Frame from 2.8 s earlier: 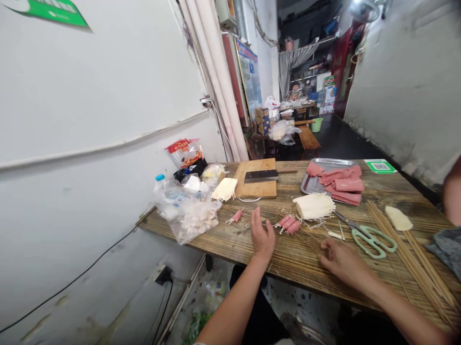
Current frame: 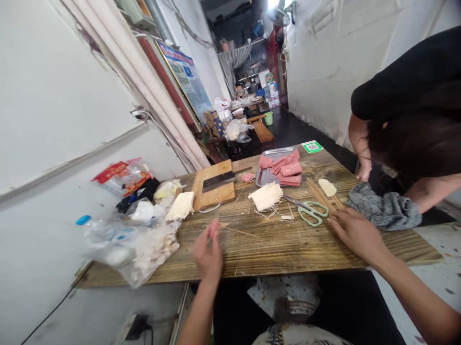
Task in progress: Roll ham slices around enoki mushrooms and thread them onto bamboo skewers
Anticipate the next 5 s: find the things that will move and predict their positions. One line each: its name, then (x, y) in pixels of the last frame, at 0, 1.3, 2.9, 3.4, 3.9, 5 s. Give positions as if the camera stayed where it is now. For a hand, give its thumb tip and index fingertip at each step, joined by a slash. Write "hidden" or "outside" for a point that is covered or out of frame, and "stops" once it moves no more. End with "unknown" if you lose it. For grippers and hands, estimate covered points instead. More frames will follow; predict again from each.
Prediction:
bamboo skewer with a ham and enoki roll: (215, 228) (291, 226) (290, 232) (283, 232) stops
left hand: (216, 232)/(213, 223) (290, 237)/(287, 223) (291, 237)/(286, 239) (256, 220)/(257, 220) (253, 204)/(257, 202) (259, 204)/(260, 202)
right hand: (329, 217)/(327, 216) (353, 216)/(353, 223) unknown

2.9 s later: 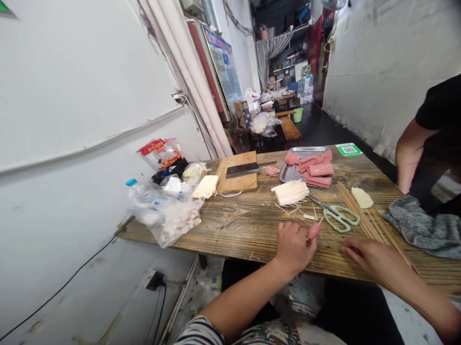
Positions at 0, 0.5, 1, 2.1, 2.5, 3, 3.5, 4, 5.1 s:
bamboo skewer with a ham and enoki roll: (313, 232) (303, 228) stops
small bunch of enoki mushrooms: hidden hidden hidden (284, 187) (281, 186) (267, 198) (253, 203) (226, 210) (249, 219)
pink ham slice: hidden hidden hidden hidden hidden hidden (321, 174) (289, 177) (250, 230)
left hand: (313, 237)/(307, 238) (277, 214)/(279, 214) (276, 197)/(280, 197) (282, 199)/(284, 198) (291, 189)/(296, 185) (270, 197)/(271, 195) (257, 201)/(257, 201) (229, 209)/(230, 209) (249, 221)/(250, 218)

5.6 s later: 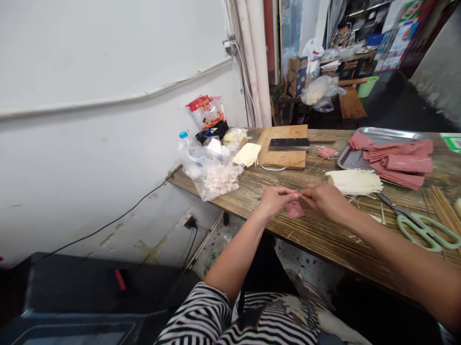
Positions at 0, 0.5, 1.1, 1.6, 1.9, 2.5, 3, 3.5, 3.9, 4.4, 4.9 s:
small bunch of enoki mushrooms: (298, 195) (299, 194) (298, 194) (294, 200) (294, 201) (297, 210) (297, 212) (296, 213) hidden hidden hidden
left hand: (301, 196)/(299, 195) (300, 196)/(304, 195) (294, 196)/(297, 195) (292, 207)/(299, 203) (292, 208)/(298, 206) (298, 213)/(301, 217) (299, 224)/(302, 219) (297, 218)/(301, 220) (298, 223)/(300, 217) (297, 214)/(297, 216) (295, 214)/(295, 215)
right hand: (300, 197)/(302, 203) (294, 197)/(298, 200) (293, 194)/(296, 199) (291, 198)/(294, 202) (292, 200)/(295, 203) (300, 208)/(300, 214) (302, 218)/(297, 218) (298, 217)/(295, 223) (295, 213)/(294, 218) (297, 213)/(294, 216) (295, 214)/(297, 219)

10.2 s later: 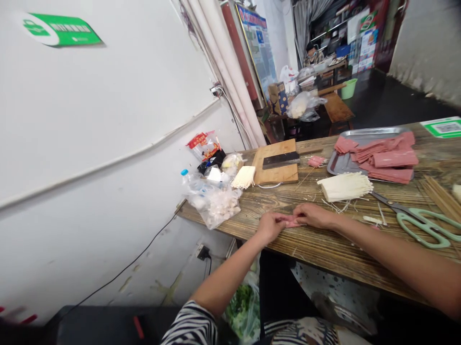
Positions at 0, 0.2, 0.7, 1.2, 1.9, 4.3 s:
left hand: (289, 223)/(291, 219) (289, 224)/(292, 223) (292, 224)/(295, 223) (292, 219)/(295, 220) (292, 218)/(295, 219) (293, 215)/(297, 213)
right hand: (296, 221)/(299, 224) (295, 220)/(299, 224) (294, 219)/(296, 222) (290, 221)/(292, 225) (291, 220)/(292, 223) (393, 246)/(395, 251)

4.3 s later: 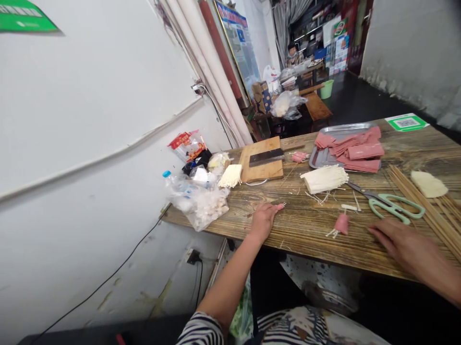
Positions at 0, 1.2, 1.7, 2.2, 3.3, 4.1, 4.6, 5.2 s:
bamboo skewer with a ham and enoki roll: (341, 224) (306, 222) (303, 223) (296, 220) (279, 208) (288, 208) (284, 208) (293, 209)
left hand: (280, 209)/(283, 206) (281, 206)/(283, 209) (280, 205)/(282, 209) (280, 205)/(283, 207) (281, 209)/(284, 208) (282, 210)/(281, 212) (282, 211)/(281, 211) (289, 211)/(289, 211)
right hand: (367, 229)/(369, 233) (329, 233)/(329, 237) (328, 233)/(326, 235) (322, 231)/(321, 236) (296, 214)/(297, 221) (298, 215)/(296, 219) (298, 215)/(297, 219) (309, 214)/(309, 220)

